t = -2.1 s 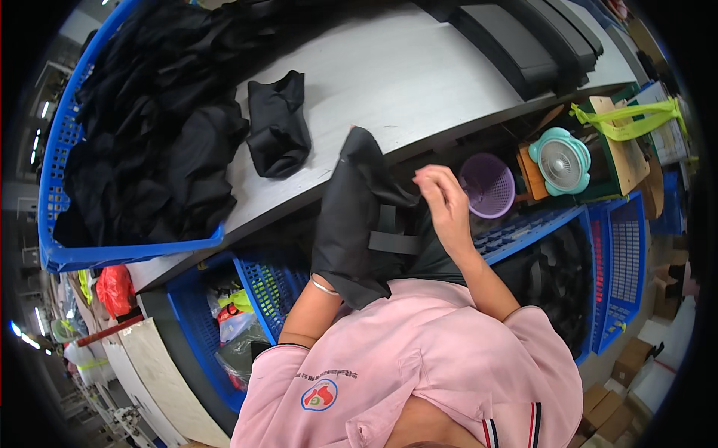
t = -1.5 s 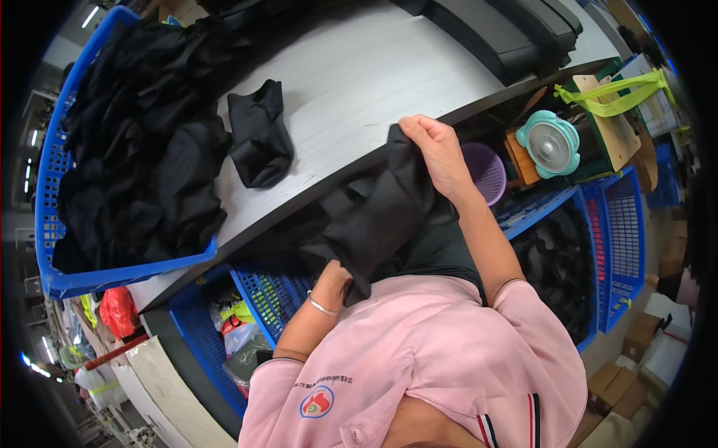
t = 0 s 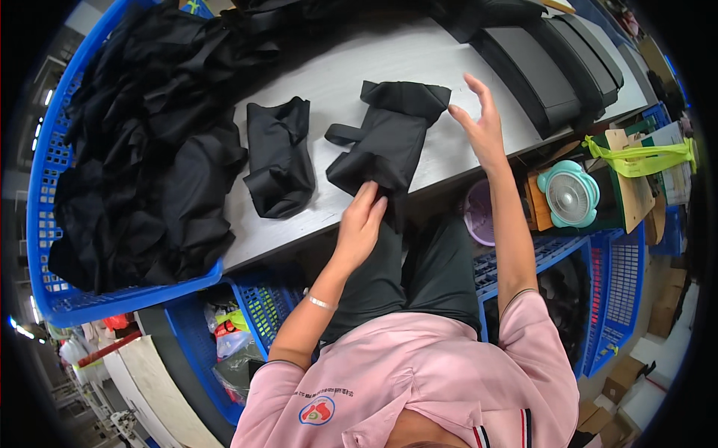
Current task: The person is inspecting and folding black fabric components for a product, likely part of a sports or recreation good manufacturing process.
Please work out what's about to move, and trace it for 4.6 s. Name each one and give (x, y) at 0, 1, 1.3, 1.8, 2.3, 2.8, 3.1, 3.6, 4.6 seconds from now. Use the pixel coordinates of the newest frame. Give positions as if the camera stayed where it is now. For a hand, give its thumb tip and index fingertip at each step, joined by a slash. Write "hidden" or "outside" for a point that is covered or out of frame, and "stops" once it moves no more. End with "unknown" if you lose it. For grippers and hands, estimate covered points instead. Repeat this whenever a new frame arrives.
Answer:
black fabric pouch with strap: (388, 137) (384, 136) (385, 126) (395, 128) (390, 129) (385, 131) (385, 131) (385, 131) (425, 144)
dark grey insert sheet: (534, 65) (534, 65) (534, 65) (534, 65) (533, 65) (526, 84) (473, 111) (406, 240) hidden
left hand: (385, 205)/(380, 187) (399, 198)/(396, 182) (344, 167)/(317, 144) (359, 179)/(370, 145) (370, 139)/(368, 133) (377, 145)/(355, 127) (436, 205)/(436, 166) (416, 230)/(426, 208) (428, 235)/(464, 213)
right hand: (454, 107)/(464, 87) (397, 184)/(405, 176) (443, 139)/(448, 135) (445, 160)/(445, 145) (527, 90)/(538, 71) (519, 106)/(524, 105) (494, 194)/(496, 171) (446, 276)/(449, 269) (416, 207)/(425, 212)

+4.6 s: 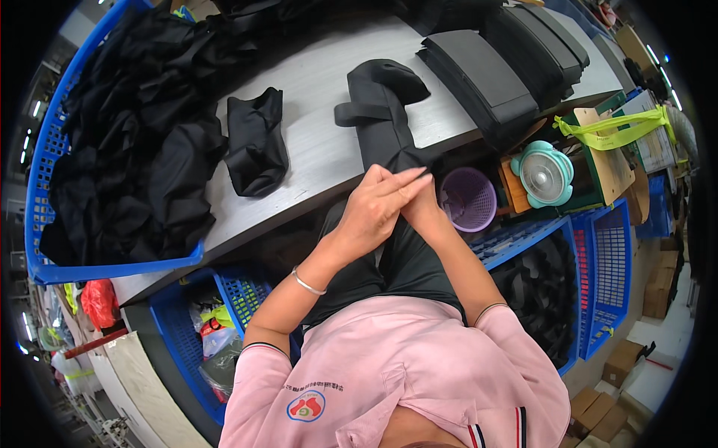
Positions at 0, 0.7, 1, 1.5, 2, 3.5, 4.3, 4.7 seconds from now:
black fabric pouch with strap: (384, 118) (398, 149) (394, 153) (394, 140) (380, 126) (357, 135) (370, 212) (366, 226)
left hand: (394, 202)/(425, 176) (384, 222)/(370, 181) (384, 231)/(387, 190) (376, 224)/(360, 189) (357, 196)/(355, 180) (315, 196)/(319, 179) (341, 216)/(350, 203) (337, 215)/(347, 201)
right hand: (384, 182)/(393, 187) (422, 163)/(402, 150) (422, 171)/(403, 163) (407, 170)/(396, 160) (390, 160)/(380, 157) (354, 205)/(362, 198) (407, 213)/(405, 216) (396, 219)/(392, 214)

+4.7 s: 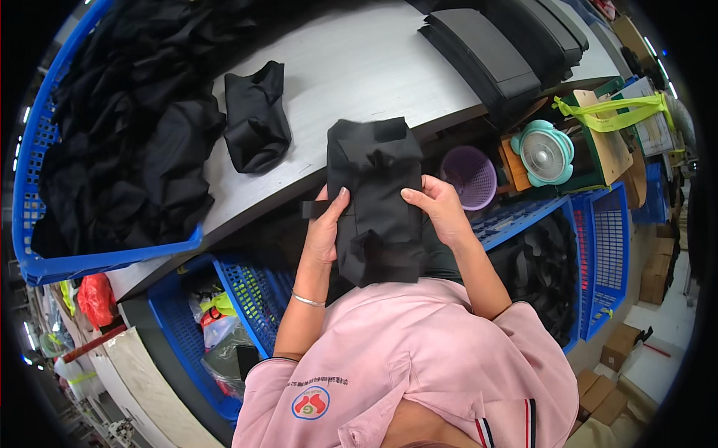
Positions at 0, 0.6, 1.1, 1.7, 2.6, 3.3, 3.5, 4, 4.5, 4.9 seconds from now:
black fabric pouch with strap: (376, 199) (378, 203) (358, 206) (391, 208) (398, 185) (394, 189) (420, 198) (516, 253) (513, 362) (504, 270)
left hand: (345, 189)/(353, 175) (364, 210)/(356, 183) (339, 202)/(335, 179) (362, 210)/(347, 193) (375, 205)/(362, 180) (365, 197)/(359, 177) (384, 192)/(393, 199) (475, 250)/(475, 222) (444, 234)/(438, 216) (310, 176)/(295, 166)
right hand: (405, 192)/(400, 188) (392, 197)/(397, 185) (426, 169)/(414, 150) (426, 186)/(423, 155) (429, 218)/(425, 192) (448, 258)/(459, 243) (470, 259)/(482, 254) (497, 294)/(498, 288) (504, 381)/(503, 380) (510, 277)/(518, 271)

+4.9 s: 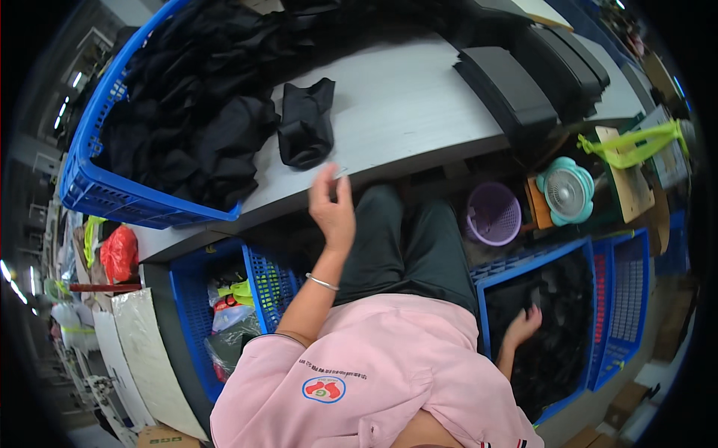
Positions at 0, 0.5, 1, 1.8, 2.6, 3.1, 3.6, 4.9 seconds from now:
black fabric pouch with strap: (306, 123) (335, 127) (373, 145) (419, 169) (440, 181) (357, 173) (393, 207) (334, 214)
left hand: (346, 178)/(334, 167) (312, 161)/(307, 153) (399, 196)/(388, 171) (452, 235)/(452, 234) (411, 185)/(415, 182) (320, 104)/(323, 105) (372, 173)/(373, 175) (354, 173)/(327, 141)
right hand: (523, 313)/(532, 307) (350, 186)/(341, 176) (377, 182)/(379, 184) (420, 196)/(416, 197) (420, 153)/(415, 151) (398, 237)/(387, 236) (415, 188)/(412, 176) (404, 212)/(403, 203)

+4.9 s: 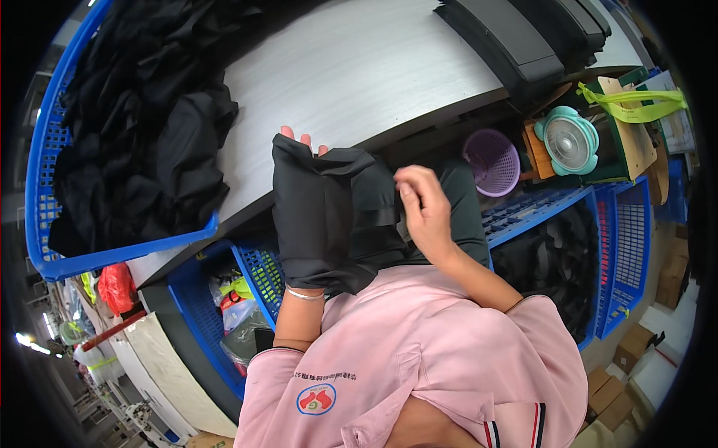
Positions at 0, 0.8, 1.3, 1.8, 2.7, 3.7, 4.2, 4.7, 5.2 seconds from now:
black fabric pouch with strap: (317, 218) (364, 203) (355, 197) (357, 86) (354, 69) (368, 58) stops
dark grey insert sheet: (505, 29) (505, 29) (505, 29) (505, 29) (505, 29) (505, 29) (503, 19) (513, 27) (409, 191)
left hand: (333, 166)/(293, 130) (355, 211)/(359, 184) (350, 187)/(359, 166) (336, 142)/(350, 134) (309, 101)/(295, 84) (366, 73)/(350, 54) (389, 146)/(377, 123) (410, 163)/(416, 143) (380, 181)/(434, 161)
right hand: (398, 194)/(396, 184) (433, 106)/(420, 101) (407, 165)/(406, 146) (419, 50)/(419, 50) (417, 89)/(426, 89) (507, 57)/(515, 43) (508, 50)/(510, 46) (509, 63)/(507, 51) (426, 220)/(422, 225)

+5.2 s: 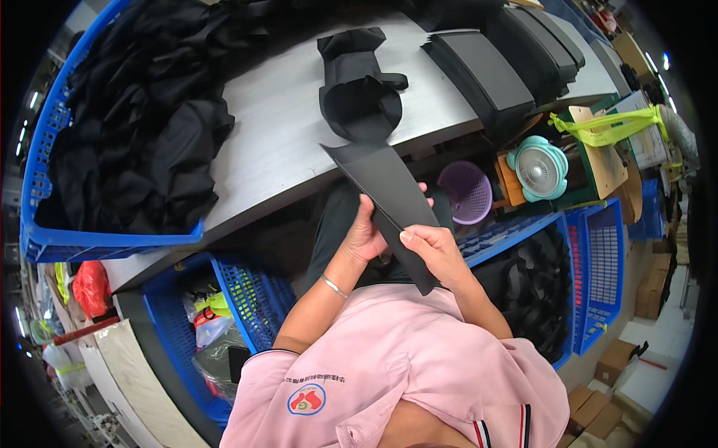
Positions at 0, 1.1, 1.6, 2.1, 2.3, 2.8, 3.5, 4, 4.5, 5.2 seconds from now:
black fabric pouch with strap: (358, 87) (377, 84) (398, 118) (403, 117) (400, 120) (403, 122) (388, 128) (374, 129) (370, 159) (363, 221)
dark grey insert sheet: (389, 207) hidden (392, 196) (401, 193) (403, 194) hidden hidden hidden hidden hidden
left hand: (364, 198)/(412, 183) (377, 140)/(397, 121) (375, 198)/(348, 149) (380, 190)/(385, 151) (390, 188)/(390, 152) (392, 198)/(385, 156) (356, 186)/(365, 178) (372, 198)/(377, 191) (325, 206)/(324, 196) (343, 208)/(354, 201)
right hand: (404, 235)/(400, 241) (397, 158)/(399, 135) (404, 141)/(406, 128) (416, 142)/(405, 134) (416, 142)/(402, 138) (407, 144)/(394, 141) (372, 178)/(371, 170) (357, 184)/(355, 173) (365, 220)/(365, 208) (384, 209)/(377, 197)

